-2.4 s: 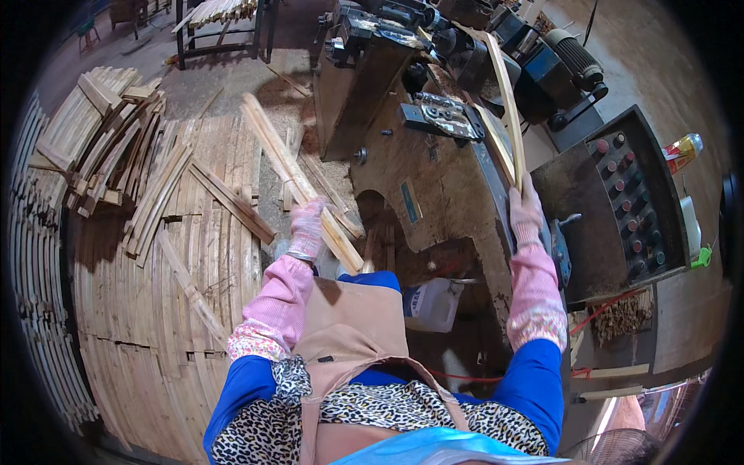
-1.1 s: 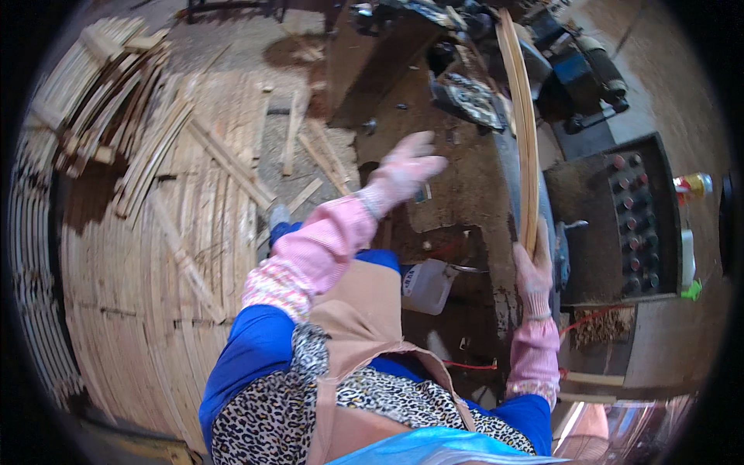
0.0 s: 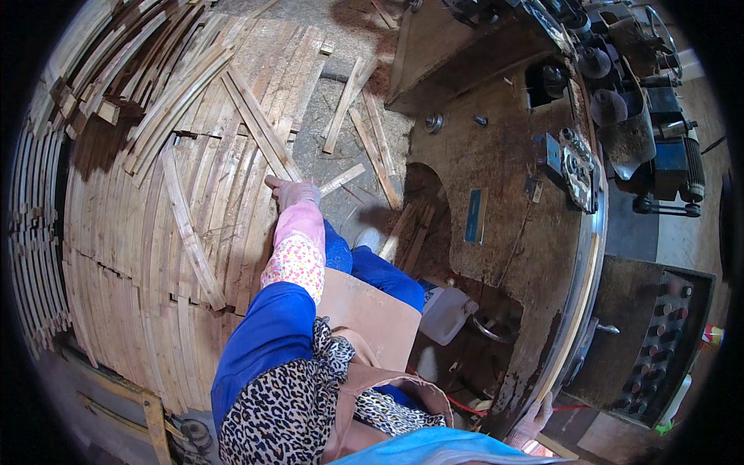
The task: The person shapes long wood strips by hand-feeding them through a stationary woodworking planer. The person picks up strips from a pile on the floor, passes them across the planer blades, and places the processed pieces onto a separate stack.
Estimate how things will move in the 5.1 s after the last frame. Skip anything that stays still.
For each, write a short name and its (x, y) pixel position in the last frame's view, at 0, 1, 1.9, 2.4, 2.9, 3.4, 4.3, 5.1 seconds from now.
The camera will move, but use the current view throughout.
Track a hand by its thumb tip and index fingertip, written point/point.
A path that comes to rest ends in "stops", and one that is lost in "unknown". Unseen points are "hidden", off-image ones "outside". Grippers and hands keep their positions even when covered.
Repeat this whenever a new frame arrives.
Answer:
pair of curved wood strips: (260, 126) (632, 325) (635, 316) (632, 338) (662, 232) (581, 316) (623, 261) hidden
flat pale wood strip: (188, 230) (188, 230) (184, 219) (183, 215) (184, 209) (158, 109) (198, 231) (599, 284)
left hand: (309, 181)/(272, 183) (393, 248)/(387, 203) (218, 273)/(194, 252) (213, 269)/(193, 250) (212, 267)/(185, 247) (160, 137)/(151, 132) (221, 276)/(221, 265) (378, 223)/(376, 206)
right hand: (541, 398)/(549, 392) (531, 331)/(571, 296) (559, 370)/(575, 366) (553, 388)/(564, 379) (600, 279)/(600, 273) (549, 381)/(557, 374) (589, 240)/(589, 228) (560, 359)/(578, 347)

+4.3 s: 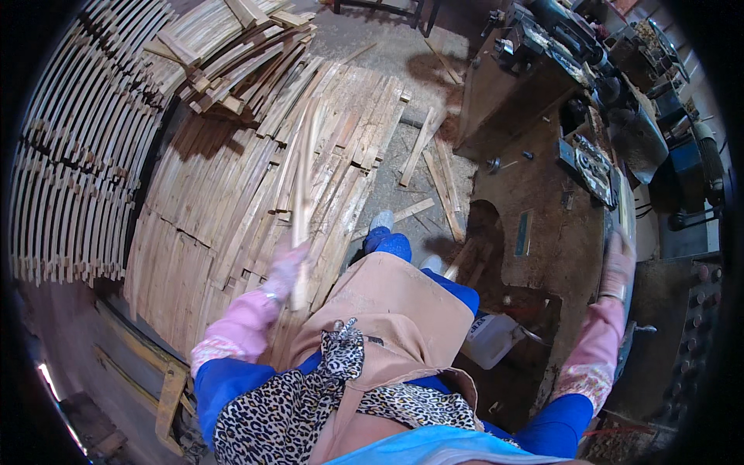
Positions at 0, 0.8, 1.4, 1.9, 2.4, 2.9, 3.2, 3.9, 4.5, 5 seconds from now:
flat pale wood strip: (303, 198) (631, 276) (625, 274) (628, 231) (629, 208) hidden hidden hidden hidden hidden
yellowish wood strip: hidden hidden (302, 151) (296, 160) (427, 150) (617, 263) (620, 225) hidden hidden hidden
pinkish wood strip: hidden hidden (291, 150) (286, 160) (401, 144) (483, 167) (490, 144) (620, 292) (613, 203) hidden
thin curved wood strip: hidden hidden hidden hidden hidden hidden hidden hidden (340, 159) (623, 190)
bunch of pale wood strips: hidden hidden hidden hidden hidden hidden hidden (296, 155) (325, 155) (480, 142)
left hand: (307, 246)/(307, 241) (442, 224)/(442, 213) (304, 197)/(271, 177) (293, 220)/(276, 204) (410, 255)/(428, 243) (464, 263)/(467, 248) (475, 252)/(483, 243) (304, 201)/(278, 181) (348, 215)/(346, 216) (474, 244)/(466, 229)
right hand: (616, 234)/(617, 227) (600, 361)/(618, 350) (601, 368)/(609, 361) (622, 298)/(628, 295) (450, 215)/(454, 202) (600, 330)/(610, 326) (591, 190)/(596, 181) (605, 364)/(611, 361) (480, 205)/(485, 184) (590, 290)/(612, 275)

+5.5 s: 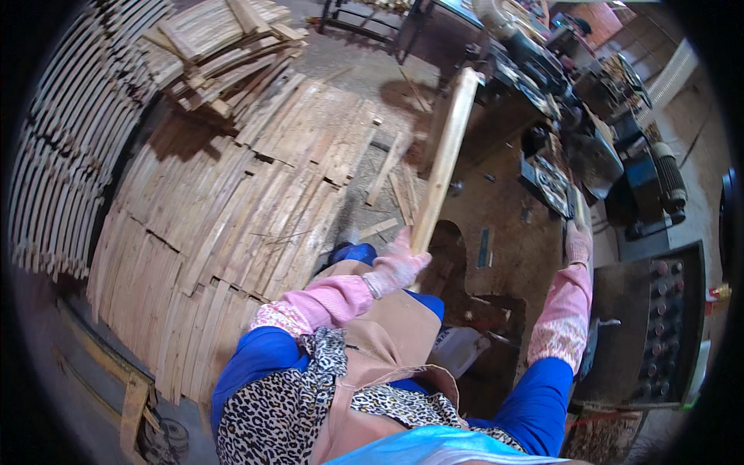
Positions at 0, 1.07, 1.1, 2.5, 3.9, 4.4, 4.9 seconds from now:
bunch of pale wood strips: (444, 163) (627, 209) (615, 198) hidden hidden hidden hidden
pair of bowed wood strips: hidden hidden hidden (291, 188) (181, 38) hidden hidden
left hand: (423, 253)/(407, 226) (400, 272)/(397, 243) (399, 268)/(396, 240) (292, 189)/(277, 182) (236, 11)/outside (243, 155)/(240, 163) (233, 150)/(233, 156)
right hand: (562, 221)/(567, 217) (593, 258)/(610, 256) (590, 254)/(607, 250) (505, 182)/(502, 164) (374, 178)/(372, 179) (380, 182)/(378, 181) (381, 177)/(378, 174)

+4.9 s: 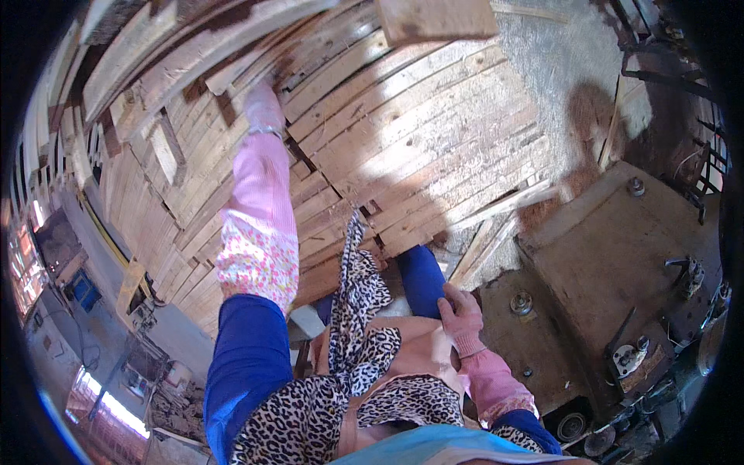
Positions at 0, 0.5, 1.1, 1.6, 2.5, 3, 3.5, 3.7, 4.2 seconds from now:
stack of curved wood strips: (209, 46) (209, 46) (209, 46) (209, 46) (207, 24) (217, 18) (247, 31) (226, 27) (222, 161)
short wood strip: (291, 64) (501, 123) outside outside stops
left hand: (282, 82)/(280, 89) (465, 225)/(456, 213) (371, 248)/(354, 224) (305, 64)/(275, 73) (294, 54)/(278, 69) (285, 52)/(273, 66) (256, 87)/(250, 98) (259, 99)/(254, 108) (269, 224)/(270, 219)
right hand: (441, 302)/(447, 287) (463, 191)/(495, 174) unknown

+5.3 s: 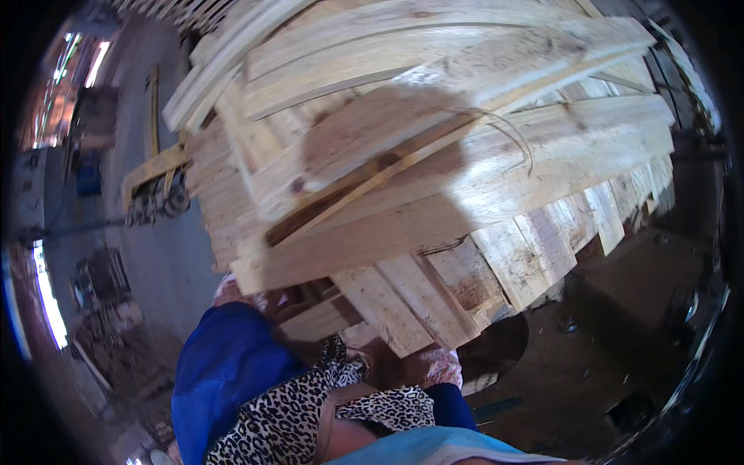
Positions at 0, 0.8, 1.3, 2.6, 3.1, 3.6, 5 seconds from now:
stack of curved wood strips: (430, 174) (354, 360) stops
pair of bowed wood strips: (227, 52) (227, 52) (227, 52) (227, 52) (227, 52) (227, 52) outside
short wood strip: (372, 52) (372, 52) (569, 110) outside outside outside hidden
tapered wood strip: hidden (393, 100) (393, 100) (576, 130) (580, 125) outside outside
left hand: (279, 283)/(274, 280) (329, 221)/(326, 133) (481, 221)/(482, 209) (507, 124)/(512, 70) (493, 121)/(508, 80) outside/(593, 445) (380, 17)/outside
right hand: (388, 263)/(400, 259) (436, 319)/(448, 317) (367, 405)/(418, 396) outside outside outside outside

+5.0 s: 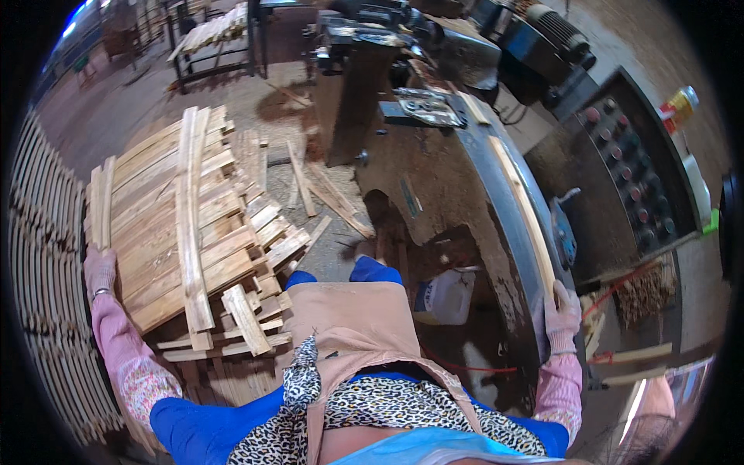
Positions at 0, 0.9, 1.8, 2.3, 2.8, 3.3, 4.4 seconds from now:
pair of bowed wood strips: (101, 209) (404, 161) (499, 120) (510, 179) (492, 141) hidden hidden
tapered wood strip: (525, 215) (485, 119) hidden hidden hidden hidden hidden
pair of long wood strips: (191, 221) (191, 221) (192, 198) (193, 187) (253, 176) (493, 144) (517, 204)
left hand: (106, 254)/(92, 247) (341, 160)/(373, 124) (196, 181)/(187, 161) (190, 177)/(188, 154) (225, 73)/(213, 51) (385, 103)/(365, 72) (163, 322)/(154, 284)
right hand: (549, 292)/(555, 279) (490, 230)/(495, 195) (526, 213)/(537, 194) (547, 273)/(552, 263) (505, 176)/(506, 174) (508, 267)/(525, 229) (551, 314)/(558, 298)

